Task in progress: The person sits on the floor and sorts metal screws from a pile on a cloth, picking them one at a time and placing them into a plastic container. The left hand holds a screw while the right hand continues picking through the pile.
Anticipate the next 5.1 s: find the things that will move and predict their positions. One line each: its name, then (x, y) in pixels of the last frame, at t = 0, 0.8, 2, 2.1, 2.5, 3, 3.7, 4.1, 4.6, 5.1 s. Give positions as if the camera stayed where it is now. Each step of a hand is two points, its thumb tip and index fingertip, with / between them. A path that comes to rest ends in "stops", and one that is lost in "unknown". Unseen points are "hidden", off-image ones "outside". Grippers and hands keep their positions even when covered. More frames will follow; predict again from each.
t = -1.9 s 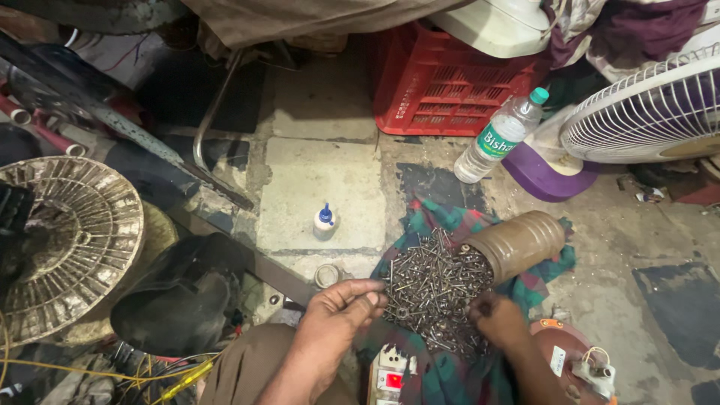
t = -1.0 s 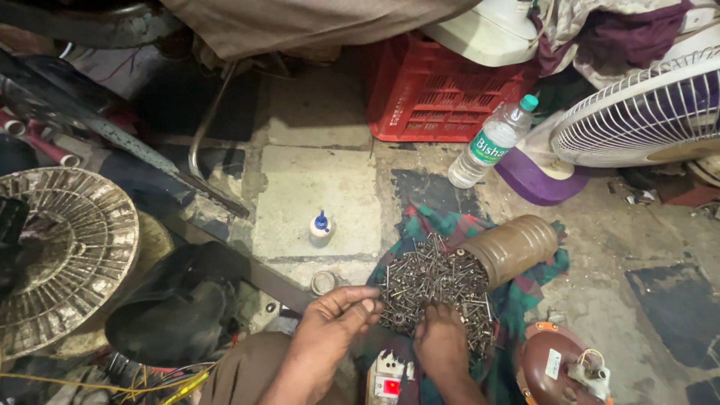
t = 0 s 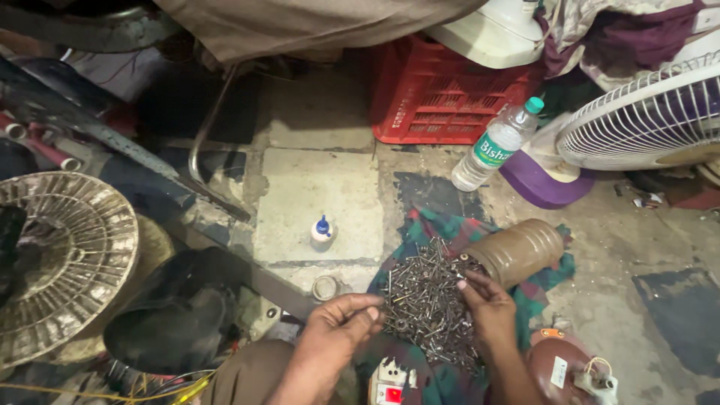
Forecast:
short silver screw: hidden hidden hidden hidden (367, 302) (389, 312) (383, 315) hidden hidden hidden
left hand: (372, 314)/(380, 304) (415, 341)/(414, 302) (358, 299)/(356, 301) (355, 296)/(357, 298) (366, 308)/(367, 294) (383, 320)/(384, 305) (379, 320)/(377, 313) (354, 304)/(380, 313) (363, 315)/(368, 305) (364, 317)/(370, 309)
right hand: (463, 286)/(467, 274) (421, 310)/(409, 313) (416, 322)/(404, 312) (420, 321)/(404, 311) (414, 327)/(405, 319) (413, 325)/(401, 312) (407, 315)/(394, 319) (382, 340)/(369, 317) (420, 316)/(440, 290) (428, 323)/(439, 305)

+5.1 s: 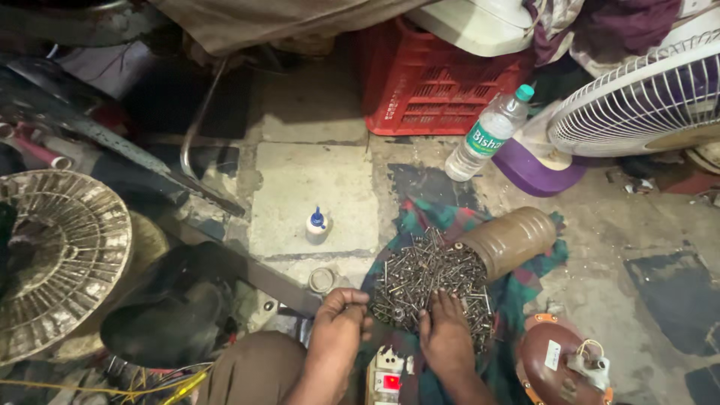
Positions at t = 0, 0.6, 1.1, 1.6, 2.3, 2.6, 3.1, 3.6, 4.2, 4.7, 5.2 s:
right hand: (425, 313)/(435, 294) (455, 311)/(464, 291) (402, 315)/(409, 291) (462, 309)/(470, 294) (433, 301)/(431, 274) (421, 327)/(419, 315) (460, 305)/(461, 287) (447, 328)/(435, 314) (440, 312)/(437, 300) (444, 283)/(467, 250) (424, 318)/(427, 284)

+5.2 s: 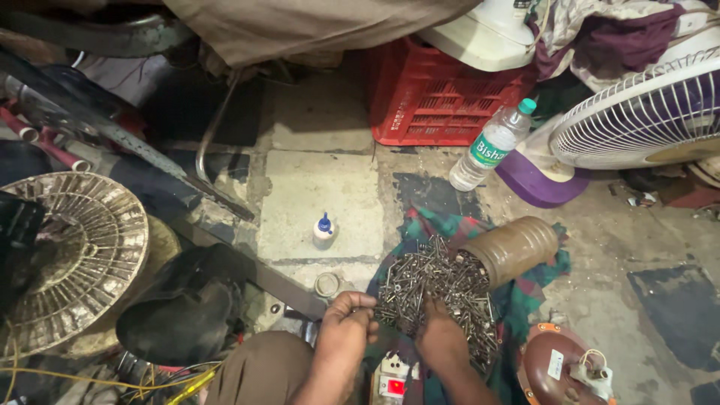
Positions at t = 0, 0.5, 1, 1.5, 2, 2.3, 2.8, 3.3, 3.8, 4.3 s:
right hand: (427, 327)/(429, 292) (441, 307)/(443, 283) (422, 313)/(432, 284) (428, 327)/(437, 301) (430, 314)/(437, 301) (434, 302)/(441, 280) (450, 313)/(461, 303) (427, 297)/(428, 265) (442, 325)/(445, 308) (454, 311)/(456, 293)

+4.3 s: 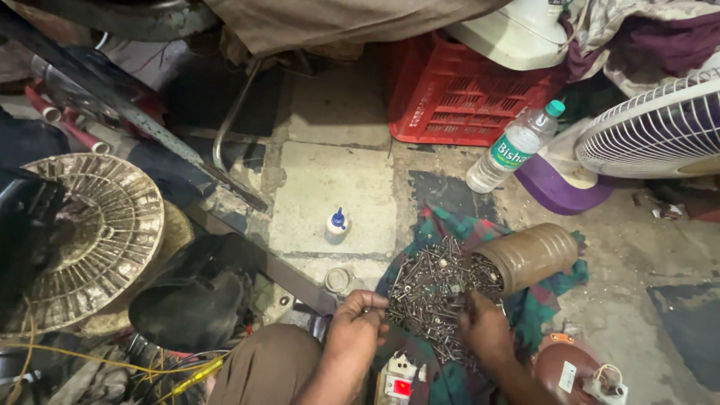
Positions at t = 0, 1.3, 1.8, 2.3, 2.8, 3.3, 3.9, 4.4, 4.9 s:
brown ribbed plastic jar: (528, 256) (557, 264) (534, 279) (519, 284) (570, 259) (504, 281) (496, 277) (495, 277) (474, 271)
right hand: (463, 314)/(466, 297) (599, 282)/(557, 250) (571, 290)/(542, 258) (556, 296)/(526, 270) (605, 291)/(562, 245) (537, 302)/(507, 269) (524, 295)/(502, 264) (524, 294)/(498, 265) (485, 277)/(522, 262)

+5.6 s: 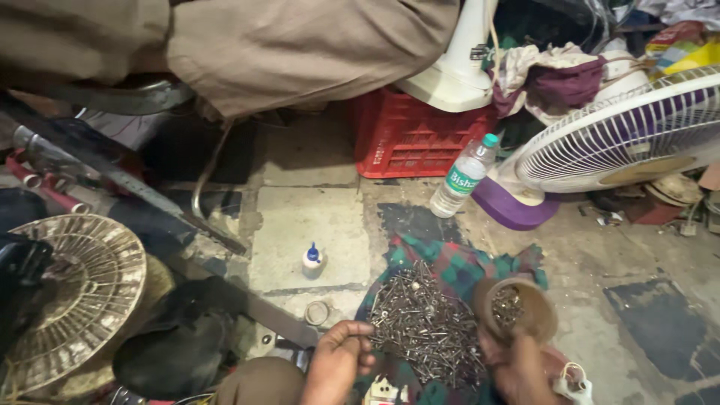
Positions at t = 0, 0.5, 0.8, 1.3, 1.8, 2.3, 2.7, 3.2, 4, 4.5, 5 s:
brown ribbed plastic jar: (513, 309) (504, 317) (499, 316) (499, 318) (520, 303) (536, 290) stops
left hand: (358, 342)/(369, 333) (346, 338)/(356, 330) (345, 337)/(354, 326) (354, 339)/(361, 331) (360, 331)/(370, 337) (364, 331)/(371, 338) (364, 331)/(371, 334) (368, 341)/(376, 339) stops
right hand: (514, 327)/(508, 317) (491, 334)/(475, 325) (484, 331)/(472, 323) (483, 339)/(476, 333) (530, 321)/(532, 308) (454, 318)/(458, 307) (409, 315)/(413, 281) (436, 351)/(422, 312) (446, 305)/(439, 282) (457, 288)/(448, 283) (427, 321)/(413, 303)

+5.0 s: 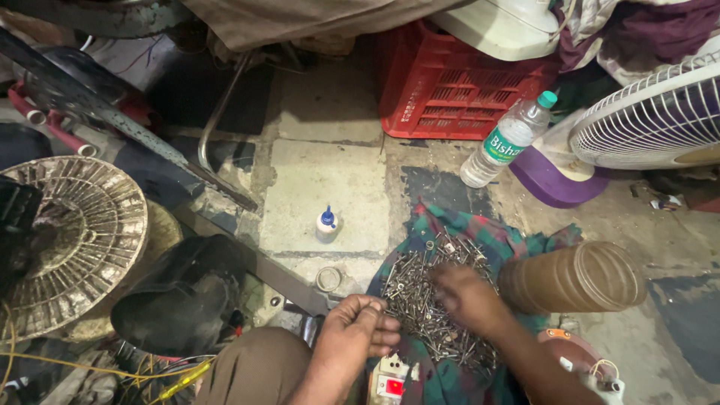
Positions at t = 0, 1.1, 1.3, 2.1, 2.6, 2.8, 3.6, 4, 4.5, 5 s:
left hand: (373, 308)/(383, 309) (373, 308)/(385, 304) (371, 308)/(381, 302) (370, 309)/(381, 300) stops
right hand: (443, 295)/(431, 275) (443, 299)/(439, 281) (420, 317)/(409, 295) (455, 322)/(457, 276) (461, 272)/(461, 265) (472, 257)/(472, 250) (425, 305)/(446, 256) (424, 320)/(430, 285) (483, 288)/(490, 279) (495, 281)/(504, 277)

